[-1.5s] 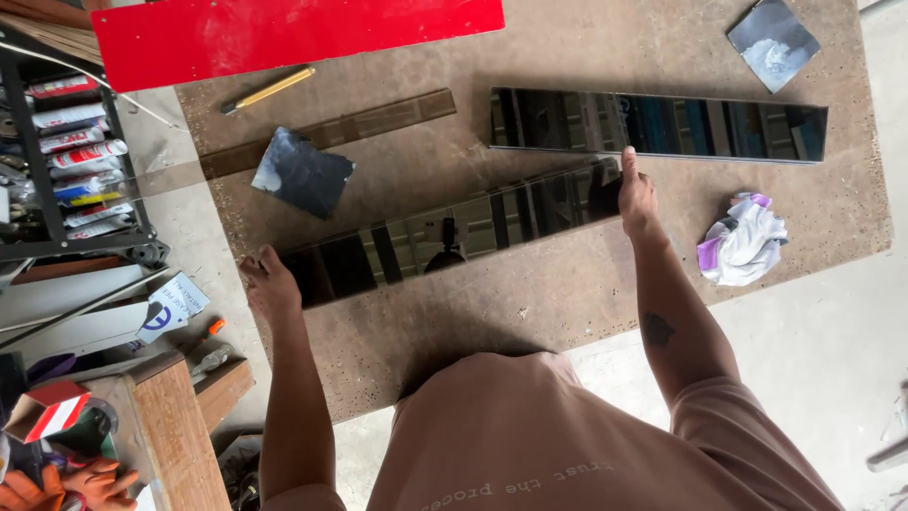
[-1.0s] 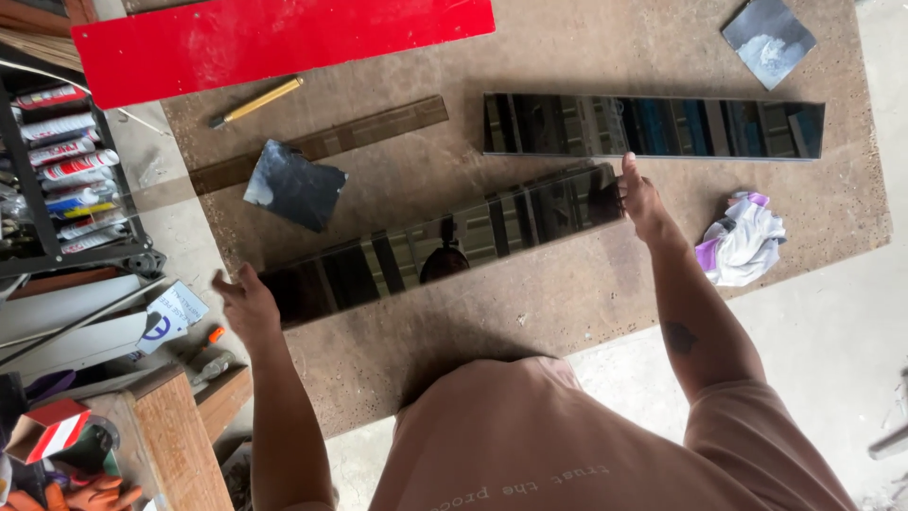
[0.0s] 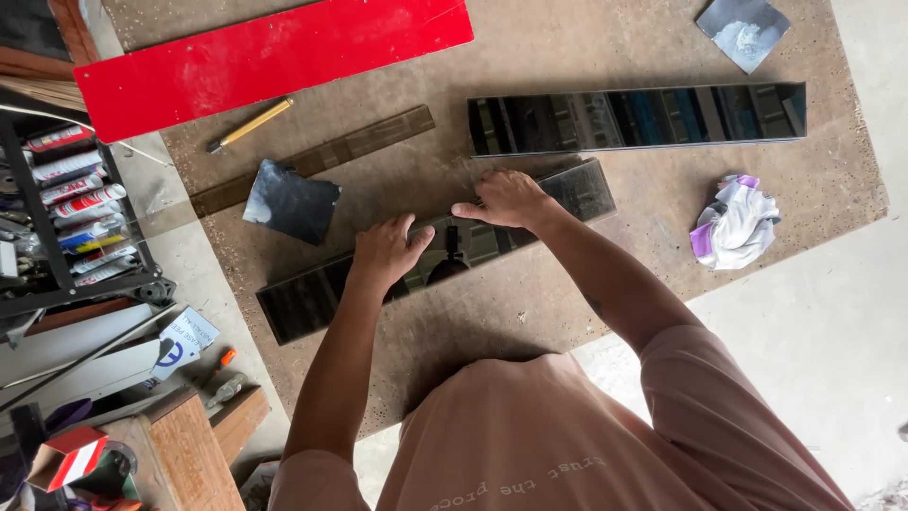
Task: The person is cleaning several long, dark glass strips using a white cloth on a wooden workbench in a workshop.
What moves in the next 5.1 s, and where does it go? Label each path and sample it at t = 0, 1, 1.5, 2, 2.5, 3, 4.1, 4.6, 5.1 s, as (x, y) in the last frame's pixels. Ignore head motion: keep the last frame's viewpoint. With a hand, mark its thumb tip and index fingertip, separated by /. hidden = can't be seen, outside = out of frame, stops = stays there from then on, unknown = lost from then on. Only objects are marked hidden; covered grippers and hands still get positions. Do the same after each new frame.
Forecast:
long tinted glass strip: (441, 250) (443, 258) (436, 249) (435, 252) (450, 274) (545, 312) hidden (665, 290) (665, 311)
white and purple cloth: (735, 223) (735, 223) (735, 223) (735, 223) (735, 223) (735, 223) (735, 224) (787, 249) (663, 326)
left hand: (431, 227)/(411, 218) (284, 335)/(294, 311) (358, 375)/(360, 354) (405, 380)/(407, 363) (359, 357)/(373, 325) (297, 416)/(381, 352) unknown
right hand: (451, 209)/(491, 204) (582, 221)/(599, 202) (582, 217)/(594, 203) (596, 204)/(604, 192) (654, 202)/(658, 206) (754, 232)/(763, 234) (704, 239)/(727, 201) (771, 253)/(784, 233) (647, 343)/(669, 299)

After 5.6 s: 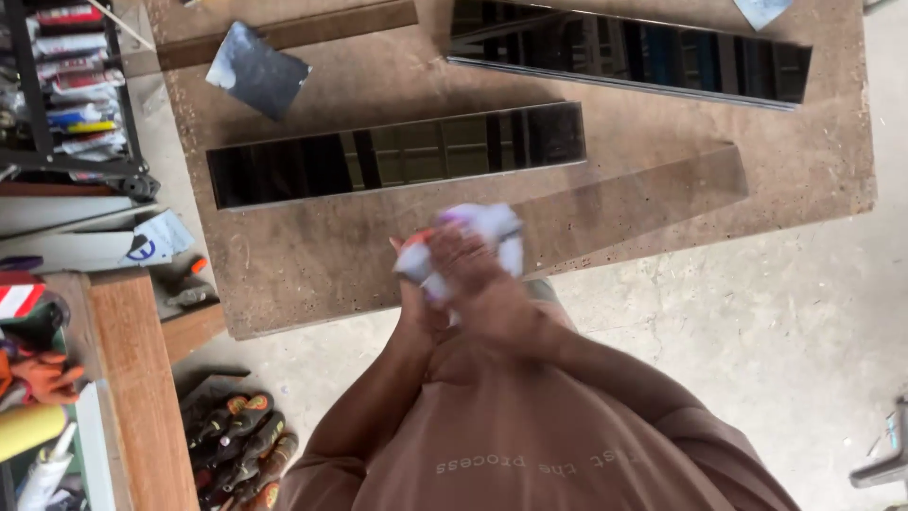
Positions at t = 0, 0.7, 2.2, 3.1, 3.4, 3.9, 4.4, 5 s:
long tinted glass strip: (575, 224) (579, 204) (608, 212) (600, 199) (604, 199) (592, 204) (591, 204) (615, 190)
white and purple cloth: (463, 248) (470, 252) (647, 189) (642, 189) (698, 167) (678, 204) (578, 202) (509, 240)
left hand: (386, 227)/(466, 226) (396, 221)/(462, 213) (438, 214)/(486, 220) (419, 205)/(465, 220) (425, 203)/(468, 218) (422, 208)/(467, 221) (414, 210)/(460, 219) (403, 214)/(471, 213)
right hand: (440, 273)/(436, 244) (439, 292)/(430, 243) (638, 210)/(650, 206) (642, 202)/(649, 170) (653, 200)/(654, 187) (683, 192)/(704, 168) (573, 227)/(585, 221) (488, 286)/(469, 244)

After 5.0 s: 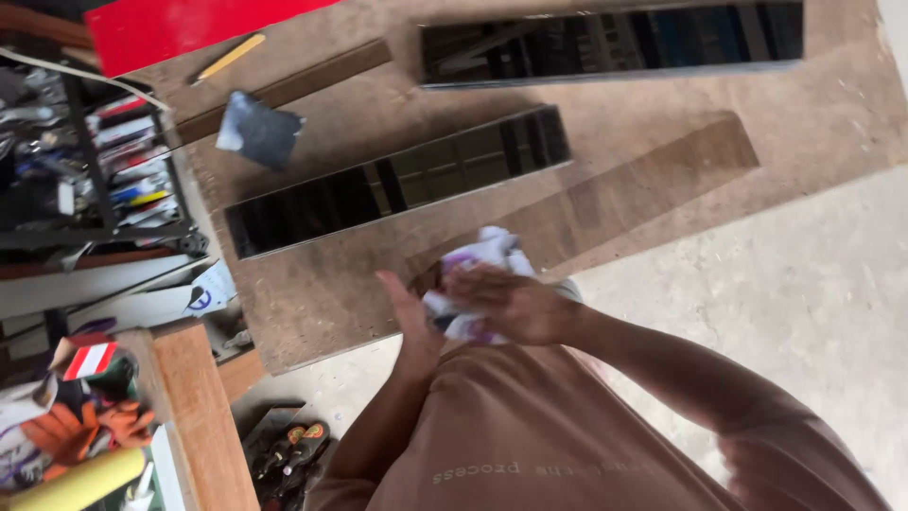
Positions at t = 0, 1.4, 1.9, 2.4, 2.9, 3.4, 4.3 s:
long tinted glass strip: (582, 216) (609, 217) (611, 213) (581, 226) (575, 225) (581, 220) (581, 211)
white and purple cloth: (480, 281) (566, 234) (568, 252) (628, 220) (576, 244) (507, 240) (524, 232)
left hand: (382, 267)/(449, 256) (444, 350)/(480, 251) (456, 293)/(493, 277) (423, 250)/(464, 249) (414, 251)/(459, 246) (398, 247)/(457, 233) (378, 250)/(457, 228)
right hand: (461, 328)/(439, 291) (554, 255)/(533, 248) (541, 266)/(517, 251) (697, 179)/(635, 166) (588, 262)/(585, 229) (493, 273)/(491, 252) (498, 252)/(496, 223)

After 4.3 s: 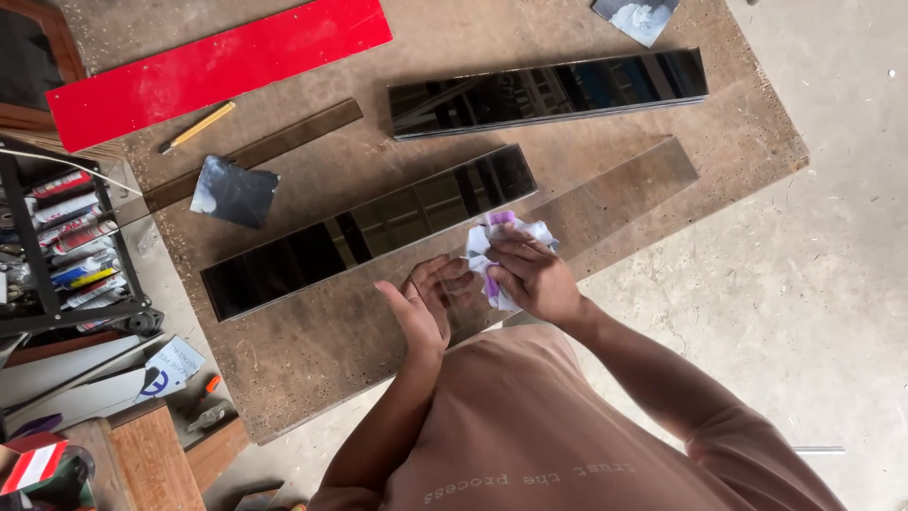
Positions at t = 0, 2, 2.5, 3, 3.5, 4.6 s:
long tinted glass strip: (556, 230) (557, 249) (566, 229) stops
white and purple cloth: (508, 255) (595, 201) (659, 174) (648, 178) (683, 154) (460, 289)
left hand: (373, 289)/(445, 260) (418, 292)/(448, 281) (415, 281)/(447, 274) (417, 278)/(438, 274) (409, 284)/(433, 281) (385, 281)/(440, 267)
right hand: (487, 277)/(481, 250) (566, 235)/(575, 197) (622, 194)/(636, 164) (631, 187)/(639, 155) (638, 182)/(658, 154) (444, 354)/(434, 311)

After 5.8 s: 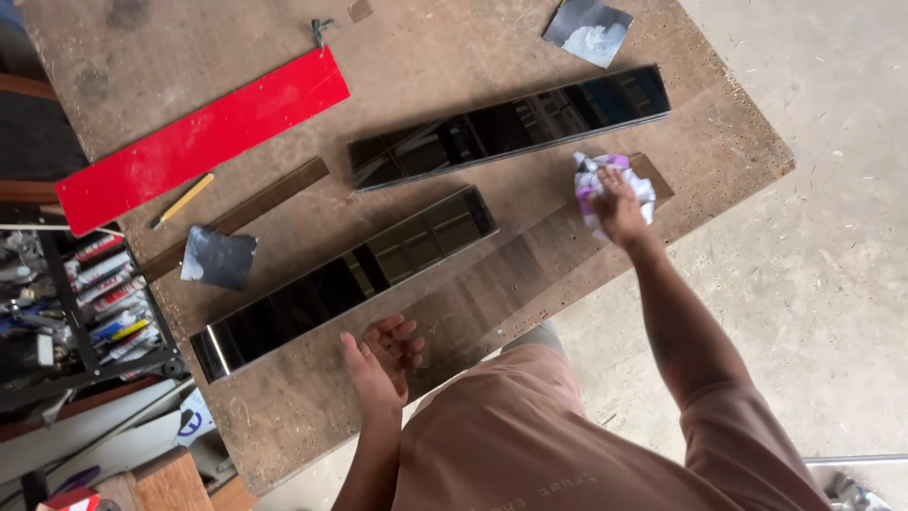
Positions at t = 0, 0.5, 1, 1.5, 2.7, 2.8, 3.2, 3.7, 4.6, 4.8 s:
long tinted glass strip: (522, 270) (521, 260) (520, 260) (526, 283) (541, 263) (539, 265) (569, 331) (559, 340) (607, 375) (585, 282)
white and purple cloth: (613, 193) (597, 204) (606, 189) (637, 223) (717, 106) stops
left hand: (339, 332)/(399, 317) (343, 323)/(399, 311) (340, 317)/(398, 307) (382, 314)/(405, 313) (379, 271)/(402, 268) (394, 273)/(417, 267) (540, 366)/(541, 345) (594, 392)/(565, 385) outside (372, 482)/(416, 356)
right hand: (586, 195)/(597, 169) (577, 214)/(580, 189) (581, 192)/(594, 165) (622, 214)/(620, 201) (677, 205)/(657, 238) (681, 231)/(648, 268) (719, 261)/(653, 293) (601, 301)/(572, 338) (692, 351)/(678, 330) (704, 273)/(698, 236)

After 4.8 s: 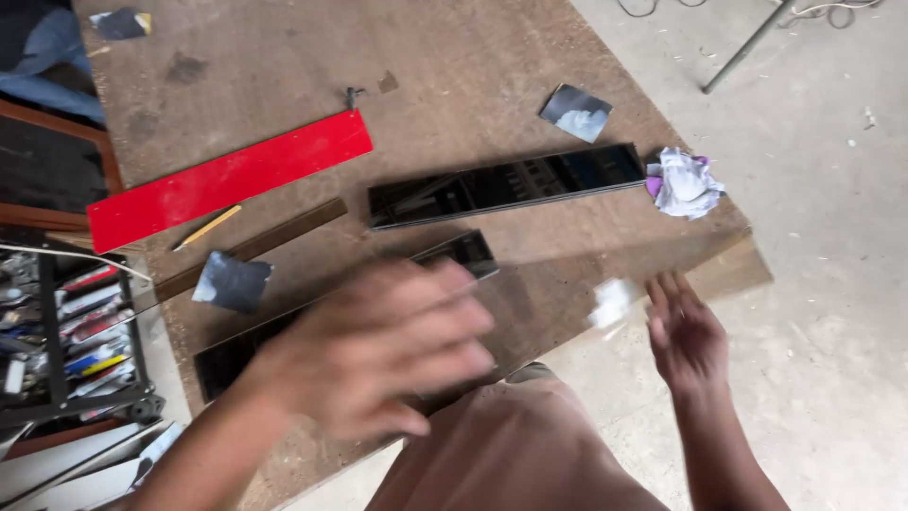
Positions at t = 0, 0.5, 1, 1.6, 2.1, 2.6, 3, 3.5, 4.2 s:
long tinted glass strip: (582, 298) (530, 175) (504, 181) (500, 197) (506, 173) (516, 174) (512, 179) (505, 177) (510, 167)
left hand: (410, 424)/(447, 331) (333, 206)/(363, 209) (350, 209)/(361, 216) (358, 194)/(368, 203) (370, 177)/(363, 163) (427, 229)/(427, 172) (420, 227)/(434, 179) (365, 173)/(353, 190) (383, 206)/(366, 170)
right hand: (683, 309)/(676, 278) (577, 192)/(584, 168) (542, 189)/(544, 172) (553, 204)/(540, 211) (597, 185)/(593, 183) (580, 210)/(551, 149) (578, 208)/(550, 149) (615, 131)/(638, 134) (609, 161)/(624, 109)

